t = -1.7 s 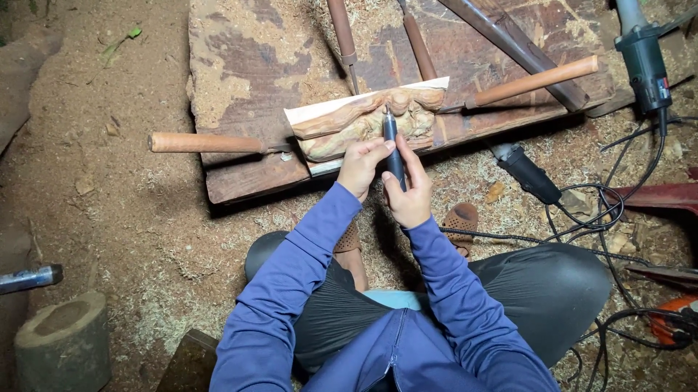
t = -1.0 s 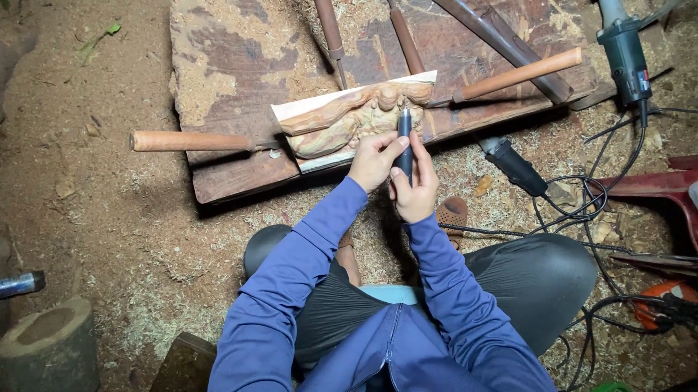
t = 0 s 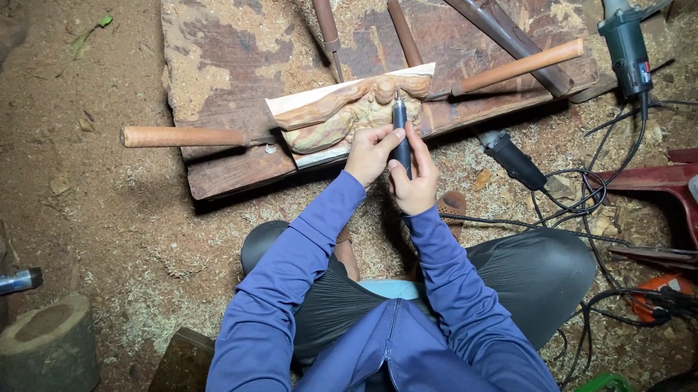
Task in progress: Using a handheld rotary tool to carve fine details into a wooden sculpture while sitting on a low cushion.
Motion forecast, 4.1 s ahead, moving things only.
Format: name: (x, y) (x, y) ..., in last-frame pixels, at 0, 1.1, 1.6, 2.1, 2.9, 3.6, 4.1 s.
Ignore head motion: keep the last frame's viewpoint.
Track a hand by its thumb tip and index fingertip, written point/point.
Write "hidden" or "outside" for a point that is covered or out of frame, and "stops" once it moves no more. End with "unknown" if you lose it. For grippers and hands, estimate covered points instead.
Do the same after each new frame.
dark pen-style rotary carving tool: (400, 137) (399, 138) (400, 137) (400, 138) (403, 138) (386, 150) (383, 145)
left hand: (401, 132)/(406, 131) (402, 133)/(408, 133) (402, 133)/(406, 132) (401, 133)/(405, 132) (404, 132)/(408, 133) (382, 144)/(386, 143) (380, 140)/(384, 140)
right hand: (396, 159)/(415, 119) (393, 162)/(412, 122) (393, 161)/(412, 121) (394, 161)/(412, 121) (395, 162)/(416, 121) (384, 169)/(390, 134) (380, 164)/(385, 130)

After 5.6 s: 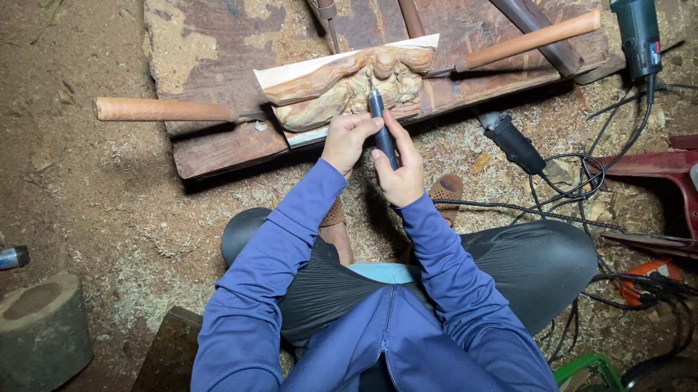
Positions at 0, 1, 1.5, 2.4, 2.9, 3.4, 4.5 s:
dark pen-style rotary carving tool: (382, 131) (390, 131) (396, 132) stops
left hand: (381, 123)/(384, 124) (391, 121)/(395, 123) (394, 122)/(398, 121) (395, 123)/(398, 124) (387, 126)/(390, 127) (388, 128)/(392, 128) (392, 127)/(396, 128)
right hand: (378, 148)/(388, 112) (386, 150)/(399, 114) (392, 152)/(403, 113) stops

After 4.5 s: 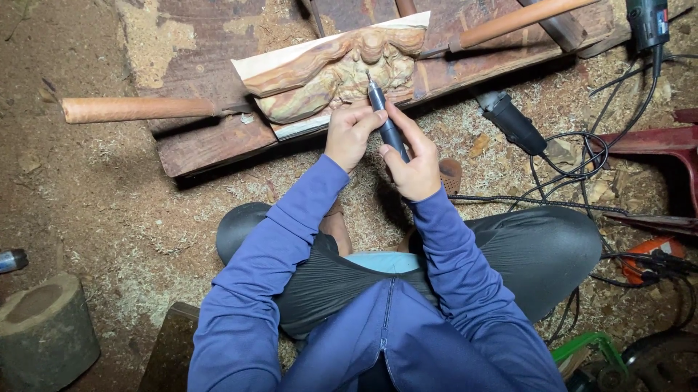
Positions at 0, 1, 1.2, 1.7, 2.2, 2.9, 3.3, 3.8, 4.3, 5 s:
dark pen-style rotary carving tool: (386, 123) (381, 120) (381, 121) (380, 119) (380, 123) (383, 125) (384, 126) (384, 121) (395, 120) (401, 121)
left hand: (383, 115)/(388, 116) (375, 114)/(379, 113) (376, 114)/(379, 113) (375, 112)/(378, 111) (373, 115)/(376, 114) (376, 118)/(380, 118) (382, 118)/(387, 120) (379, 117)/(384, 115) (391, 113)/(396, 113) (398, 111)/(403, 115)
right hand: (385, 146)/(390, 104) (380, 143)/(382, 101) (379, 142)/(381, 101) (378, 142)/(380, 99) (380, 144)/(380, 100) (382, 146)/(384, 105) (383, 147)/(387, 107) (383, 143)/(387, 102) (392, 142)/(398, 101) (399, 143)/(407, 102)

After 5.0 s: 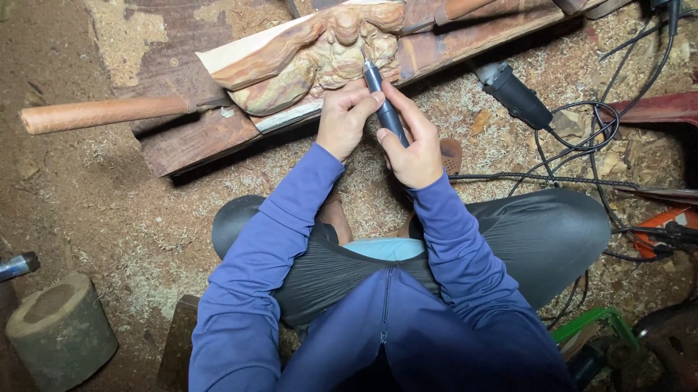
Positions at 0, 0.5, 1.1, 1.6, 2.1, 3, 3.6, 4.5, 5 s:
dark pen-style rotary carving tool: (384, 107) (382, 108) (385, 140) (371, 124) (357, 131) (393, 123) (398, 118) (399, 110) (404, 107)
left hand: (381, 96)/(387, 99) (378, 98)/(384, 101) (387, 130)/(391, 124) (369, 116)/(373, 114) (353, 122)/(359, 121) (390, 118)/(392, 105) (393, 110)/(396, 102) (394, 101)/(398, 93) (401, 96)/(407, 95)
right hand: (383, 130)/(387, 86) (379, 132)/(385, 88) (378, 159)/(397, 120) (367, 142)/(375, 104) (355, 146)/(358, 114) (391, 138)/(400, 111) (396, 136)/(405, 102) (396, 126)/(406, 91) (399, 123)/(410, 85)

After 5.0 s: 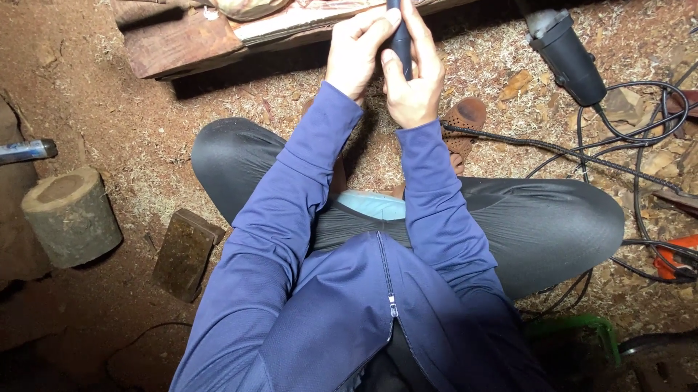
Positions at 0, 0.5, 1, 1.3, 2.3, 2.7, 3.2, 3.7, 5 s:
dark pen-style rotary carving tool: (398, 33) (385, 38) (379, 30) (381, 30) (415, 90) (434, 110) (464, 129) (475, 142) (519, 134)
left hand: (396, 17)/(405, 18) (383, 27)/(388, 13) (380, 15)/(383, 28) (380, 15)/(377, 38) (381, 56)/(403, 59) (399, 72)/(417, 81) (431, 98)/(441, 103) (451, 112)/(459, 119) (494, 105)/(497, 105)
right hand: (389, 54)/(408, 3) (379, 61)/(394, 13) (372, 51)/(387, 1) (373, 51)/(389, 2) outside outside outside outside outside

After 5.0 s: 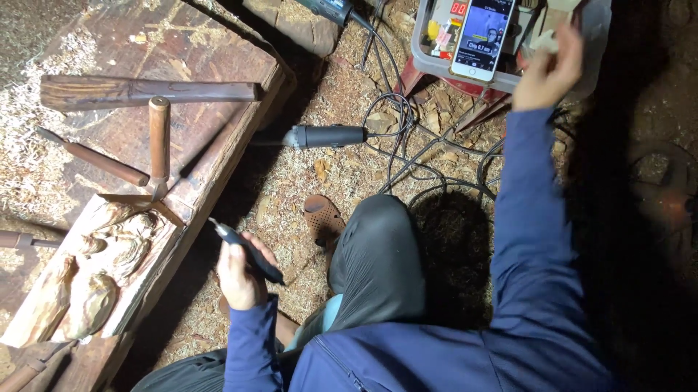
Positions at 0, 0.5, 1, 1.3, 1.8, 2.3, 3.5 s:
dark pen-style rotary carving tool: (249, 252) (357, 141) (593, 27) (579, 3) (632, 28) hidden (558, 111)
left hand: (237, 245)/(250, 236) (338, 139)/(327, 109) (344, 271)/(333, 240) (340, 297)/(341, 291) (341, 299)/(343, 288) (328, 334)/(329, 313) (217, 347)/(290, 338)
right hand: (546, 47)/(563, 21) (355, 163)/(355, 150) (571, 47)/(588, 40) (563, 17)/(586, 11) (601, 26)/(621, 21) (637, 181)/(655, 156) (344, 246)/(348, 209)

